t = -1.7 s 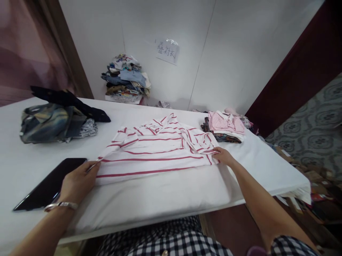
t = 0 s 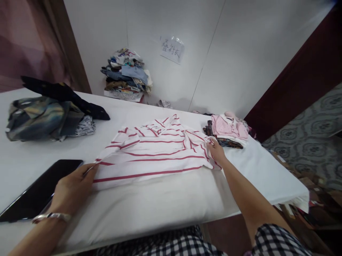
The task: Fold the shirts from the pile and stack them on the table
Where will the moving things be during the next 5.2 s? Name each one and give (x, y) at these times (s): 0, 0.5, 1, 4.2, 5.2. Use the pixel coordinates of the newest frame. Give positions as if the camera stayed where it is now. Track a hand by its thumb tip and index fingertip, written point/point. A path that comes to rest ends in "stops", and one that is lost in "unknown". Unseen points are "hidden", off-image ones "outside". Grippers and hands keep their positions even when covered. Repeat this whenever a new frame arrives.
left hand: (96, 167)/(97, 168) (94, 155)/(98, 156) (99, 160)/(98, 164) unknown
right hand: (208, 144)/(210, 140) (224, 159)/(222, 160) (225, 161)/(223, 157) (216, 157)/(217, 157) (222, 166)/(220, 165)

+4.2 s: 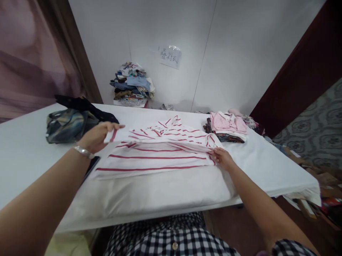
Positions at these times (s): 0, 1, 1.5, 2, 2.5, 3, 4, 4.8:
white shirt with red stripes: (161, 147) (163, 147) (165, 147) (173, 153) (176, 154) (172, 156) (166, 151) (169, 155)
right hand: (213, 150)/(214, 151) (219, 158)/(217, 158) (225, 162)/(219, 158) (233, 163)/(226, 160) (194, 161)/(190, 152) (189, 164)/(186, 155) (191, 127)/(191, 122) (196, 91)/(195, 91)

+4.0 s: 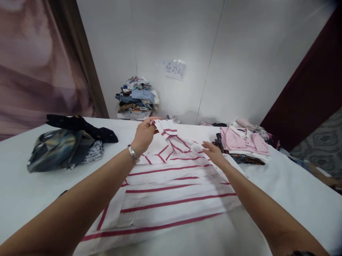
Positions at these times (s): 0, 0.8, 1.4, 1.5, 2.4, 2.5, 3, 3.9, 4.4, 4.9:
white shirt with red stripes: (171, 185) (175, 185) (170, 182) (170, 183) (175, 200) (174, 200) (177, 199) (166, 203) (165, 198) (162, 194)
left hand: (161, 125)/(163, 121) (147, 163)/(151, 153) (124, 138)/(124, 139) (121, 139)/(122, 139) (116, 189)/(128, 183) (127, 189)/(142, 179) (123, 177)/(123, 178) (183, 219)/(189, 199) (190, 231)/(199, 215) unknown
right hand: (201, 149)/(200, 141) (206, 106)/(205, 106) (235, 110)/(234, 107) (238, 112)/(237, 108) (268, 198)/(260, 186) (263, 202)/(252, 186) (261, 207)/(252, 192) (214, 159)/(205, 152) (209, 157)/(200, 155) (212, 158)/(210, 157)

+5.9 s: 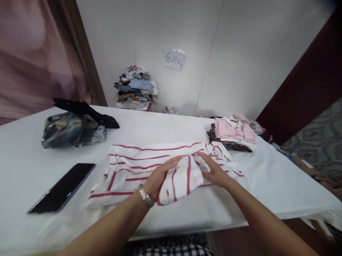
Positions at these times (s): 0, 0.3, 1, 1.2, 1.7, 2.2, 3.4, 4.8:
white shirt with red stripes: (163, 171) (169, 172) (164, 172) (164, 174) (162, 172) (165, 175) (174, 169) (164, 172)
left hand: (181, 165)/(185, 159) (198, 178)/(204, 173) (197, 214)/(201, 209) (180, 200)/(185, 191) (154, 184)/(157, 165) (143, 201)/(149, 196) (134, 149)/(131, 146) unknown
right hand: (202, 169)/(198, 153) (194, 180)/(189, 169) (203, 179)/(197, 170) (207, 177)/(199, 165) (212, 162)/(208, 160) (222, 165)/(218, 162) (212, 152)/(211, 150) (227, 152)/(227, 154)

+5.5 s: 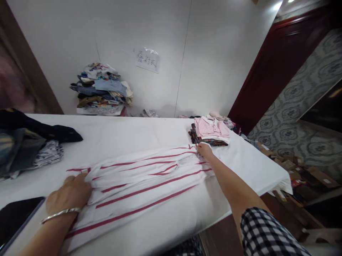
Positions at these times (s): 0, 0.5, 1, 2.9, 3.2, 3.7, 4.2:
white shirt with red stripes: (147, 181) (147, 184) (157, 178) (177, 172) (188, 169) (184, 170) (151, 179)
left hand: (86, 180)/(86, 173) (84, 182)/(86, 172) (81, 186)/(88, 175) unknown
right hand: (197, 147)/(196, 149) (186, 149)/(186, 144) (175, 155)/(175, 149) (163, 170)/(161, 165) (164, 170)/(162, 164) (165, 169)/(162, 162) (158, 180)/(153, 173)

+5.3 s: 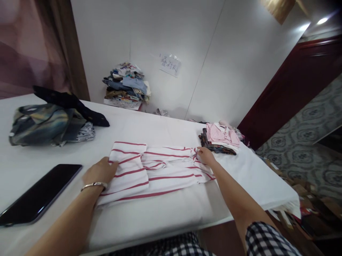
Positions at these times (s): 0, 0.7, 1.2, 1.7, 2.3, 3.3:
white shirt with red stripes: (158, 171) (154, 171) (166, 169) (168, 172) (182, 170) (183, 168)
left hand: (117, 162)/(111, 165) (117, 162)/(112, 165) (115, 164)/(112, 166) (119, 162)/(116, 164) (168, 151)/(166, 147) (173, 161)/(171, 153)
right hand: (199, 152)/(197, 149) (188, 150)/(186, 150) (151, 164)/(150, 150) (130, 185)/(133, 169) (184, 159)/(176, 159) (188, 166)/(186, 156)

